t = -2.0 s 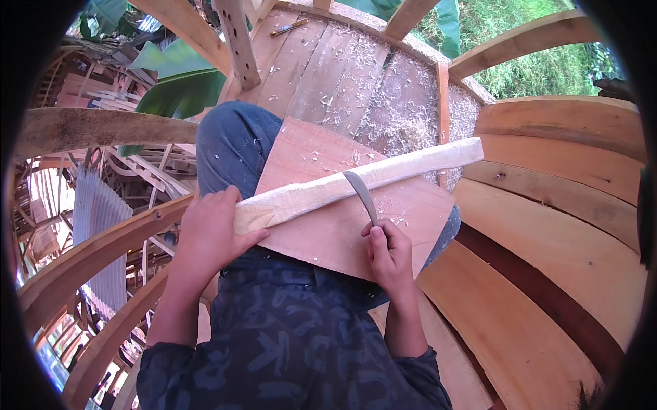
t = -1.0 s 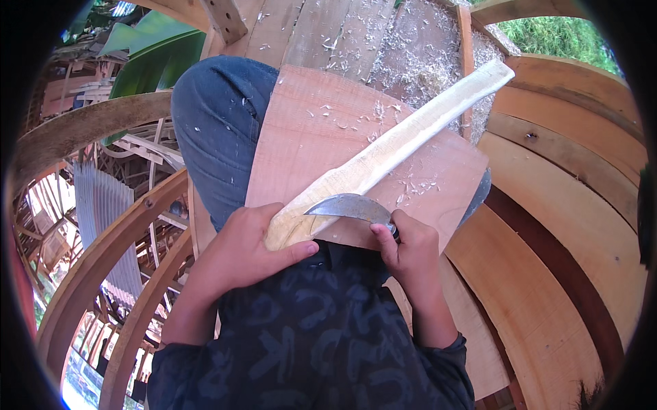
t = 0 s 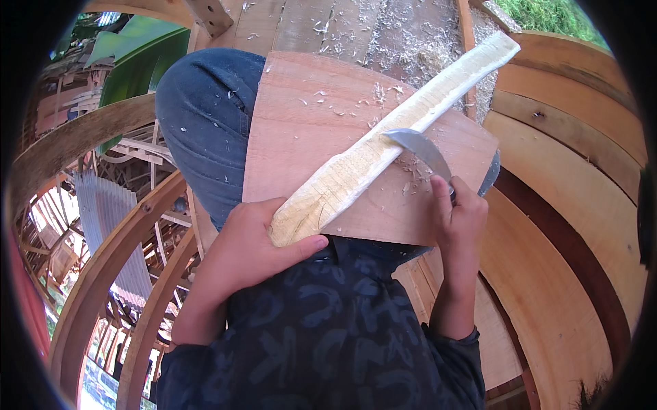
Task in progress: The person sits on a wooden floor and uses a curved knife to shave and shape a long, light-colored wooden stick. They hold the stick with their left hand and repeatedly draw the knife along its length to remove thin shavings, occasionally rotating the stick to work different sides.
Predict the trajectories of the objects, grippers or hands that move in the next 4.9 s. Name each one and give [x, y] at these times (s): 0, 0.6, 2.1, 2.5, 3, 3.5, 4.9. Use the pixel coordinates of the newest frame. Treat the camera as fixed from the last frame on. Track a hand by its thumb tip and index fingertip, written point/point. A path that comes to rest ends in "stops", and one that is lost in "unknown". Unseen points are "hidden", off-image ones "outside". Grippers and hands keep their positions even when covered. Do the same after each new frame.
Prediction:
long pale wooden stick: [392, 135] [392, 140] [398, 139] [392, 140] [382, 147] [389, 148] [393, 160]
curved knife: [428, 153] [378, 199] [397, 198] [466, 159] [460, 157] [400, 175] [380, 210]
left hand: [323, 244]/[302, 219] [327, 245]/[307, 212] [331, 239]/[313, 202] [311, 255]/[305, 235] [314, 257]/[296, 260] [319, 255]/[298, 269] [320, 257]/[300, 272]
right hand: [430, 178]/[448, 199] [388, 214]/[420, 222] [406, 216]/[429, 226] [455, 182]/[463, 202] [447, 178]/[459, 202] [412, 190]/[434, 206] [389, 224]/[424, 232]

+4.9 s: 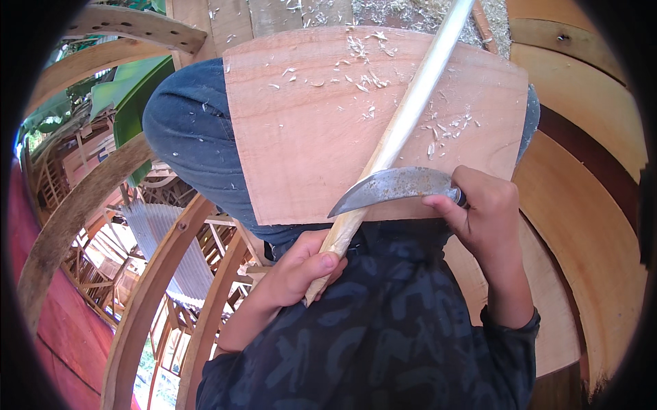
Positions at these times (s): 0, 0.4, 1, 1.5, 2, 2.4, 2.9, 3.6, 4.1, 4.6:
curved knife: [407, 183] [431, 173] [504, 113] [418, 191] [414, 205] [426, 177] [436, 170] [413, 190] [503, 130] [484, 130]
left hand: [334, 255]/[329, 268] [349, 262]/[345, 253] [352, 271]/[344, 231] [362, 265]/[344, 228] [360, 264]/[338, 230] [360, 256]/[326, 231] [362, 256]/[327, 233] [357, 262]/[334, 232] [345, 267]/[327, 233] [342, 271]/[342, 239]
right hand: [419, 199]/[463, 201] [443, 192]/[478, 201] [500, 145]/[517, 171] [428, 207]/[466, 209] [424, 222]/[460, 223] [436, 194]/[476, 202] [440, 188]/[474, 199] [422, 208]/[457, 214] [496, 162]/[510, 182] [478, 163]/[501, 182]

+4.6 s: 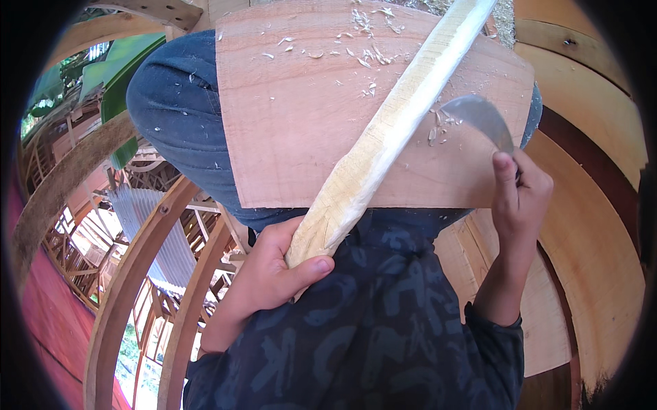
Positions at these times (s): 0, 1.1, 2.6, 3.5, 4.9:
curved knife: [488, 121] [436, 162] [394, 176] [407, 174] [411, 173]
left hand: [331, 261]/[332, 227] [341, 260]/[341, 228] [344, 245]/[313, 208] [342, 250]/[313, 216] [341, 262]/[325, 216]
right hand: [481, 154]/[502, 176] [441, 183]/[475, 190] [415, 196]/[444, 198] [421, 190]/[459, 195] [424, 196]/[459, 201]

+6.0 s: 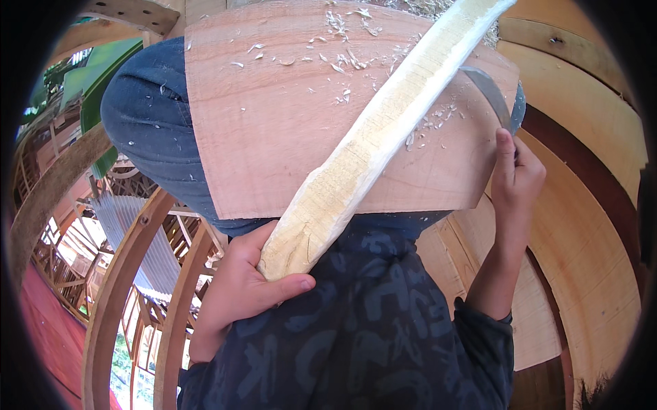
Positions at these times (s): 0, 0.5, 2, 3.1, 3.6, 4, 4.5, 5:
long pale wooden stick: [388, 120] [388, 120] [399, 133] [401, 128] [387, 120] [377, 121] [376, 127] [388, 127]
curved knife: [494, 98] [397, 169] [457, 160] [522, 95] [407, 142] [355, 198] [460, 126] [488, 100]
left hand: [316, 280]/[307, 226] [326, 260]/[288, 233] [319, 286]/[318, 233] [307, 292]/[313, 240] [301, 287]/[322, 232] [295, 273]/[328, 230] [291, 266]/[326, 239] [299, 279]/[325, 244]
right hand: [489, 134]/[498, 163] [409, 189]/[450, 196] [452, 183]/[479, 197] [515, 122]/[522, 152] [420, 167]/[456, 176] [380, 210]/[424, 207] [459, 156]/[479, 176] [476, 139]/[491, 164]

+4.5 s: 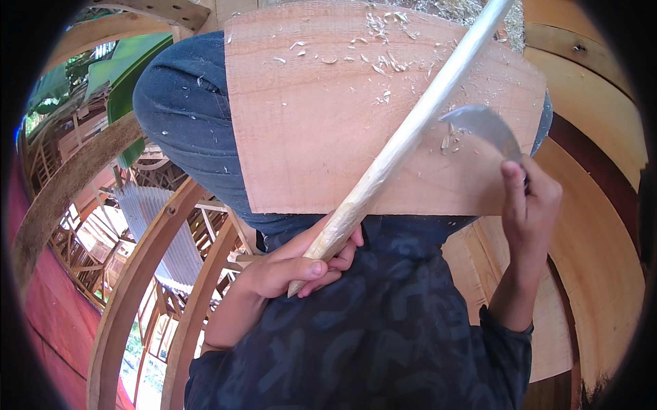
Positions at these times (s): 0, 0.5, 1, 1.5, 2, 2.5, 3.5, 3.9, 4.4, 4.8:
long pale wooden stick: [413, 127] [424, 128] [425, 130] [428, 133] [430, 137] [433, 139] [431, 136] stops
curved knife: [493, 129] [519, 103] [497, 121] [427, 182] [422, 198] [479, 178] [445, 179] [456, 197] [530, 146] [448, 178]
left hand: [325, 265]/[359, 239] [332, 278]/[357, 243] [343, 276]/[359, 240] [366, 272]/[356, 218] [361, 269]/[346, 216] [357, 270]/[338, 217] [362, 259]/[330, 209] [359, 266]/[336, 219] [358, 281]/[340, 229] [359, 278]/[345, 227]
right hand: [492, 160]/[510, 180] [508, 143]/[521, 169] [487, 155]/[502, 178] [440, 198]/[476, 206] [441, 212]/[473, 219] [481, 197]/[500, 213] [450, 196]/[483, 205] [459, 211]/[490, 222] [507, 167]/[519, 191] [449, 197]/[481, 205]

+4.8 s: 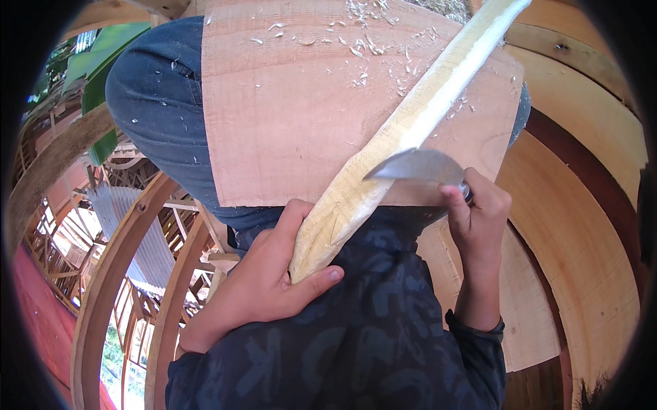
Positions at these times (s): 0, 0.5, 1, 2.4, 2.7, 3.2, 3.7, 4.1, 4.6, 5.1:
curved knife: [428, 167] [432, 166] [404, 184] [483, 152] [422, 173] [419, 182] [431, 166] [417, 182] [478, 130] [434, 164]
left hand: [339, 273]/[322, 218] [338, 254]/[306, 202] [338, 249]/[303, 198] [328, 259]/[303, 211] [335, 256]/[311, 206] [336, 261]/[307, 212] [339, 265]/[313, 210] [340, 264]/[314, 211] [340, 266]/[312, 213] [339, 269]/[316, 212]
right hand: [430, 186]/[462, 194] [434, 187]/[463, 196] [414, 206]/[452, 210] [478, 179]/[498, 195] [430, 190]/[467, 203] [437, 194]/[468, 208] [436, 182]/[471, 195] [434, 198]/[467, 210] [472, 152]/[490, 176] [429, 186]/[464, 196]

